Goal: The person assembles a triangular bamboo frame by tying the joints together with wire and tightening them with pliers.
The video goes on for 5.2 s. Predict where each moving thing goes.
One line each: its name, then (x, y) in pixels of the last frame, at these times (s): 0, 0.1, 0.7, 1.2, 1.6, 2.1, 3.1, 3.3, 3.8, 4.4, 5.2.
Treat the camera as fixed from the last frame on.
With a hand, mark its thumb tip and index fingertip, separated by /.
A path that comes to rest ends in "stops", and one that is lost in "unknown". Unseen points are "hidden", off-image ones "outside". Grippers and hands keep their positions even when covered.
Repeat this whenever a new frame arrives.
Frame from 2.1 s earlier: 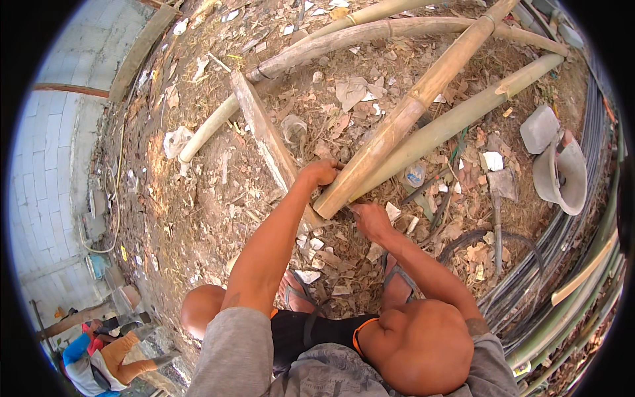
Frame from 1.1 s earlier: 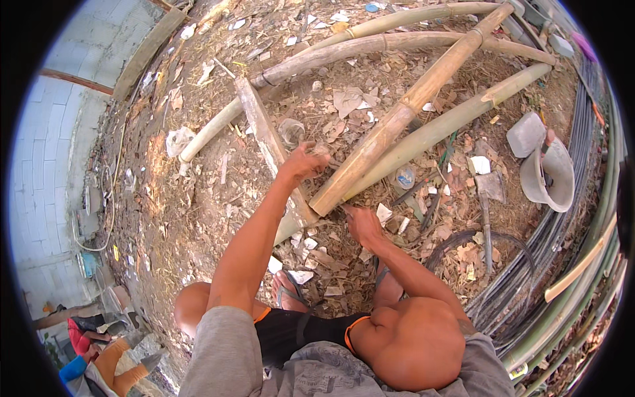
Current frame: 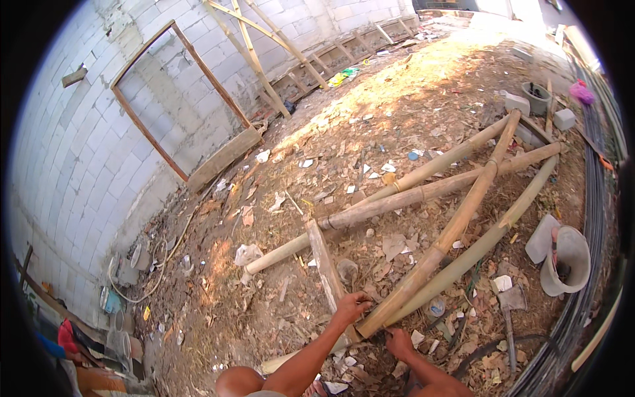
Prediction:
metal pliers: (457, 332) (457, 332) (457, 332) (457, 332) (457, 332) (457, 332) (457, 332) (457, 332) (457, 332) (470, 325) (403, 306)
brown bamboo pole: (452, 233) (452, 233) (452, 233) (438, 247) (447, 243) (445, 243) (444, 244) (432, 249) (435, 249) (431, 251) (429, 248)
dark tie wire: (377, 303) (376, 307) (374, 306) (381, 322) (386, 321) (380, 311) (384, 313) (376, 316) (379, 319) (382, 314) (390, 307)
left hand: (369, 304)/(370, 300) (371, 309)/(373, 304) (369, 306)/(369, 304) (372, 311)/(372, 310) (378, 313)/(378, 310) (380, 318)/(378, 310) (386, 320)/(382, 312) (379, 320)/(374, 315) (380, 321)/(374, 314) (385, 320)/(379, 314) (385, 314)/(389, 310)
right hand: (388, 335)/(385, 329) (389, 338)/(386, 332) (397, 347)/(395, 337) (395, 329)/(396, 330) (397, 326)/(400, 326) (390, 313)/(392, 311) (378, 301)/(377, 295) (445, 270)/(450, 268) (449, 315)/(478, 304) (467, 328)/(467, 327) (420, 308)/(407, 294)

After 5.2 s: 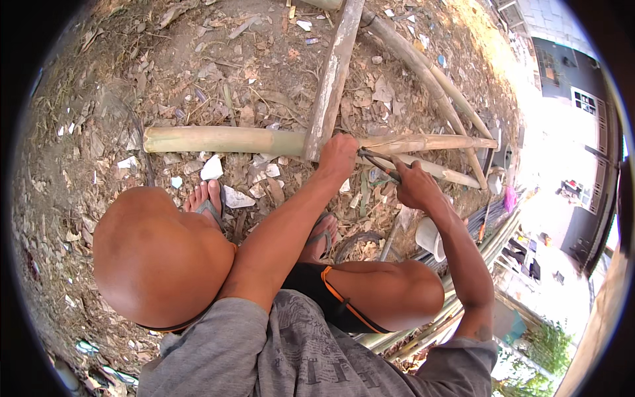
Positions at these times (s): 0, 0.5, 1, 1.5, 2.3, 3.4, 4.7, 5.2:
metal pliers: (385, 165) (383, 163) (388, 177) (376, 169) (376, 191) (381, 179) (370, 186) (370, 185)
left hand: (348, 150)/(353, 148) (348, 150)/(357, 130) (346, 150)/(356, 135) (352, 145)/(362, 129) (362, 123)/(353, 90) (339, 154)/(312, 102) stops
right hand: (405, 185)/(395, 158) (408, 174)/(394, 154) (386, 180)/(395, 184) (389, 188)/(397, 173) (375, 213)/(373, 206) (388, 189)/(393, 194) (385, 208)/(385, 202) (376, 201)/(369, 212)

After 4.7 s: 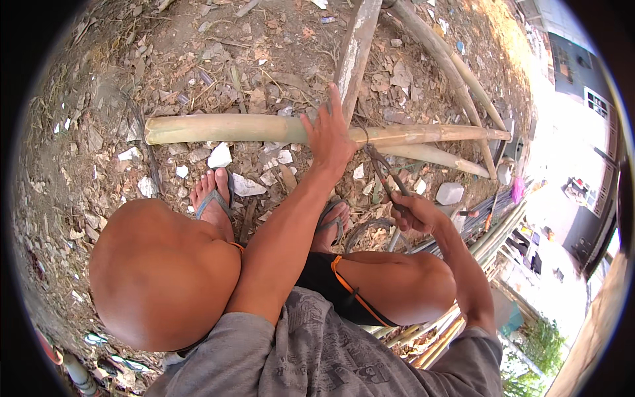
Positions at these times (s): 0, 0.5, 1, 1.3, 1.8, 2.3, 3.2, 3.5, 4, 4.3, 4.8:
metal pliers: (387, 175) (388, 175) (391, 164) (395, 180) (390, 182) (394, 169) (386, 180) (393, 169) (387, 182) (379, 187) (367, 182)
left hand: (360, 144)/(331, 87) (357, 140)/(331, 86) (350, 135)/(328, 84) (351, 137)/(333, 86) (351, 136)/(335, 86) (357, 140)/(331, 85) (354, 141)/(329, 85) unknown
right hand: (401, 198)/(402, 191) (393, 191)/(385, 201) (414, 185)/(417, 163) (397, 197)/(403, 208) (390, 201)/(387, 206) (401, 192)/(415, 182) (382, 202)/(384, 200) (400, 191)/(417, 179) (390, 193)/(388, 195) (379, 210)/(373, 204) (380, 196)/(366, 208)

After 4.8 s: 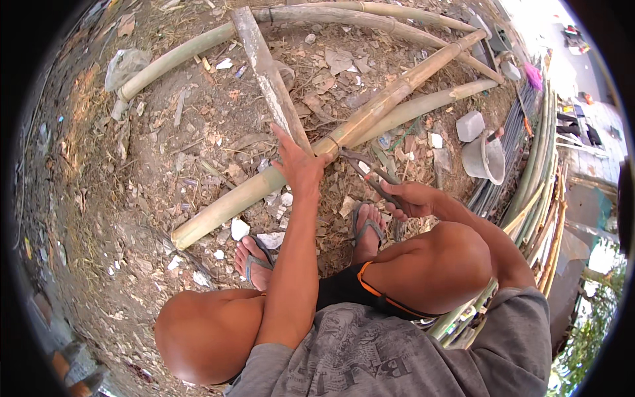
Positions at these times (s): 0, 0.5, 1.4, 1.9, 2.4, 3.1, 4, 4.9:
metal pliers: (372, 176) (364, 183) (332, 192) (381, 201) (399, 180) stops
dark tie wire: (334, 144) (340, 152) (310, 153) (321, 150) (333, 146) stops
left hand: (332, 158)/(273, 126) (340, 181)/(337, 131) (324, 139)/(321, 143) (345, 161)/(344, 157) (314, 163)/(303, 143) (318, 158)/(272, 143) (262, 145)/(231, 148) (231, 151)/(207, 150)
right hand: (383, 183)/(378, 202) (379, 186)/(377, 196) (353, 213)/(336, 197) (382, 214)/(380, 191) (371, 169)/(371, 155) (360, 176)/(362, 156) (341, 129)/(343, 129) (374, 141)/(380, 142)

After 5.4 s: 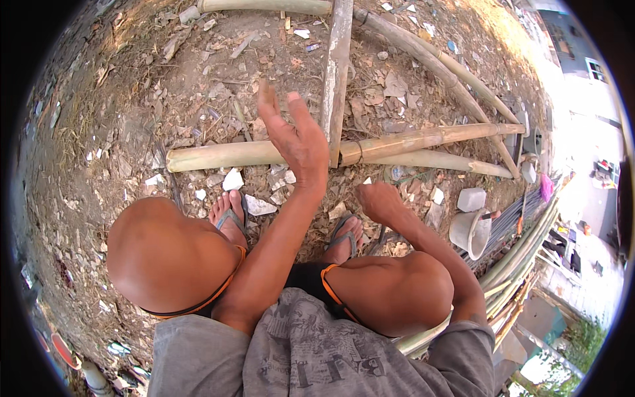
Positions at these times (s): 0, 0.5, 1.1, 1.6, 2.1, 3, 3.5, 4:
metal pliers: (385, 230) (385, 230) (385, 230) (385, 230) (390, 225) (400, 216) (391, 190) (384, 192)
left hand: (293, 96)/(263, 84) (300, 93)/(270, 80) (304, 93)/(278, 81) (306, 97)/(286, 85) (397, 183)/(383, 174) (370, 189)/(373, 201) (362, 196)/(360, 201) (363, 196)/(361, 207)
right hand: (358, 194)/(365, 193) (363, 150)/(367, 157) (359, 189)/(363, 190) (388, 134)/(391, 141) (388, 196)/(394, 176) (397, 218)/(397, 224) (395, 211)/(396, 196) (387, 206)/(387, 190)

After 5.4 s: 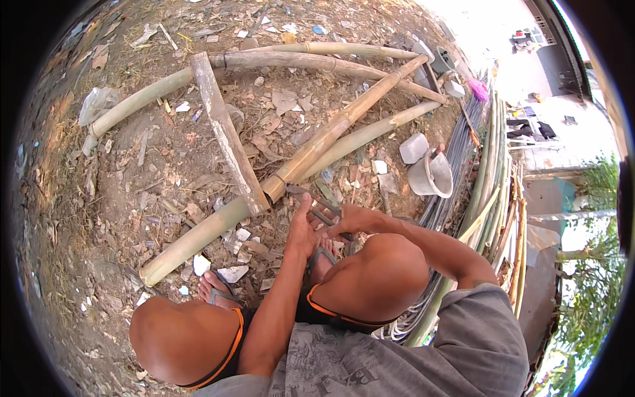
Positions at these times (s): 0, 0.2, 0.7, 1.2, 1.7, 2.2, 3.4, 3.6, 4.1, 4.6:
metal pliers: (319, 206) (316, 196) (321, 205) (326, 214) (316, 232) (358, 201) stops
brown bamboo pole: (345, 119) (345, 119) (345, 119) (345, 119) (345, 119) (345, 119) (370, 117) (357, 111) (356, 109) (352, 104)
left hand: (302, 193)/(320, 198) (313, 200)/(320, 201) (303, 203)/(312, 208) (296, 199)/(310, 205) (297, 209)/(286, 214) (311, 207)/(300, 206) (330, 168)/(311, 146) (324, 147)/(300, 122) (331, 156)/(310, 141) (322, 152)/(297, 137)
right hand: (325, 238)/(333, 234) (335, 219)/(342, 193) (329, 230)/(326, 223) (334, 219)/(334, 223) (348, 245)/(334, 227) (363, 204)/(367, 194) (341, 232)/(340, 229) (405, 237)/(405, 237) (378, 220)/(382, 212) (385, 132)/(368, 135)

